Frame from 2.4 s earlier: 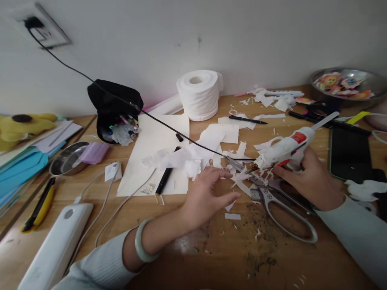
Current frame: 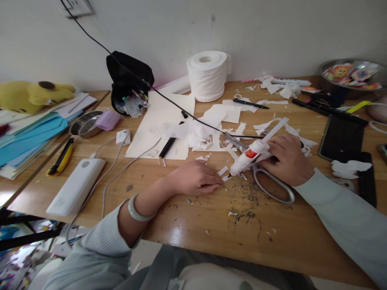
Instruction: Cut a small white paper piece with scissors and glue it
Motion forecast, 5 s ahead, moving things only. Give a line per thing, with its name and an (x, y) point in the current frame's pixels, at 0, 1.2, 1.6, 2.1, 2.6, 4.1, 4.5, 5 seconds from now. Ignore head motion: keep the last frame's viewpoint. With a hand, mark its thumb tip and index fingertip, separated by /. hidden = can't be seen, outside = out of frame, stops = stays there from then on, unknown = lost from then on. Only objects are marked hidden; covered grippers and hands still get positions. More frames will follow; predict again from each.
white hot glue gun: (252, 156) (272, 110) (266, 124) stops
small white paper strip: (225, 180) (227, 182) (228, 181) (226, 180) (225, 178) (232, 183) stops
left hand: (219, 188)/(224, 186) (220, 194)/(226, 192) (223, 193)/(223, 192) (224, 183)/(214, 183) (219, 182)/(215, 182) (226, 190)/(224, 187) (235, 188)/(231, 195) (232, 186)/(229, 196)
right hand: (258, 156)/(254, 151) (272, 127)/(282, 114) (269, 139)/(270, 129) (242, 178)/(241, 180) (245, 176)/(241, 176) (235, 183)/(236, 188) (235, 184)/(239, 191) (239, 184)/(236, 187)

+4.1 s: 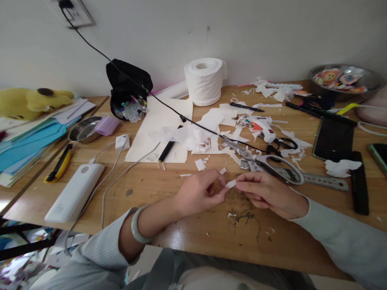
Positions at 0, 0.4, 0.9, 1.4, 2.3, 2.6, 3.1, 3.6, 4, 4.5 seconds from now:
left hand: (225, 191)/(223, 189) (234, 189)/(230, 196) (230, 187)/(227, 197) (231, 188)/(228, 198) (232, 189)/(229, 197) (231, 189)/(230, 197) (231, 188)/(230, 197) (232, 187)/(231, 195) (231, 190)/(231, 198) (232, 190)/(230, 198)

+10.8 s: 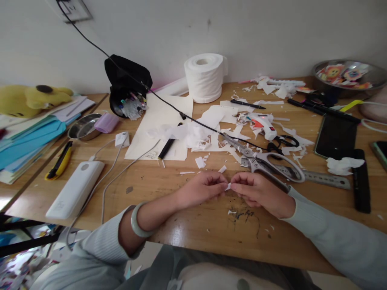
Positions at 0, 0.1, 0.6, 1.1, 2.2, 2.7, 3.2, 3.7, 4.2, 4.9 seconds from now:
white hot glue gun: (262, 125) (262, 125) (262, 125) (262, 125) (262, 125) (262, 125) (263, 123) (286, 120) (265, 153) (260, 155)
small white paper strip: (229, 186) (229, 186) (229, 186) (229, 185) (228, 185) (229, 186) (227, 175) (223, 173) (225, 175) (224, 177)
left hand: (231, 186)/(226, 192) (232, 187)/(227, 193) (232, 188)/(227, 192) (233, 188)/(228, 192) (232, 189)/(225, 192) (233, 189)/(226, 193) (232, 175)/(225, 183) (228, 173)/(221, 181) (228, 176)/(222, 182) (228, 177)/(223, 182)
right hand: (228, 187)/(233, 190) (227, 186)/(232, 190) (228, 184)/(231, 191) (227, 185)/(232, 191) (227, 184)/(231, 189) (226, 184)/(232, 189) (260, 131)/(268, 136) (279, 144)/(281, 140) (262, 162)/(271, 161) (262, 163)/(264, 160)

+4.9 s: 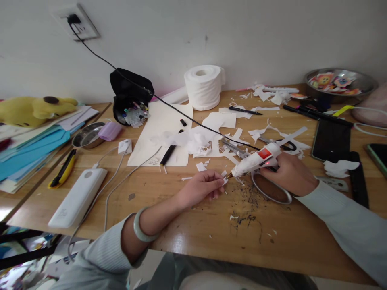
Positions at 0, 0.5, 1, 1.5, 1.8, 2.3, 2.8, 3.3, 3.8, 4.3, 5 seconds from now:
white hot glue gun: (258, 160) (259, 160) (269, 131) (258, 133) stops
small white paper strip: (225, 181) (224, 179) (225, 178) (228, 183) (230, 188) (232, 191) stops
left hand: (229, 182)/(223, 187) (228, 180)/(223, 185) (228, 178)/(222, 184) (231, 184)/(225, 189) (233, 190)/(229, 194) (232, 193)/(230, 197) (232, 193)/(230, 196) (231, 194)/(230, 198) (231, 194)/(231, 199) stops
right hand: (261, 167)/(262, 164) (261, 168)/(265, 166) (259, 151)/(270, 139) (265, 152)/(263, 150) (237, 184)/(236, 191) (233, 188)/(232, 193) (232, 190)/(232, 194) (231, 191)/(231, 194) (231, 193)/(232, 194) (230, 194)/(233, 195) (230, 191)/(234, 195)

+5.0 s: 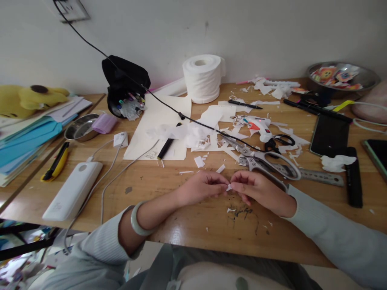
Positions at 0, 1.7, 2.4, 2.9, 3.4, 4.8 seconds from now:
left hand: (229, 189)/(231, 192) (230, 184)/(228, 184) stops
right hand: (229, 184)/(232, 189) outside outside outside outside outside

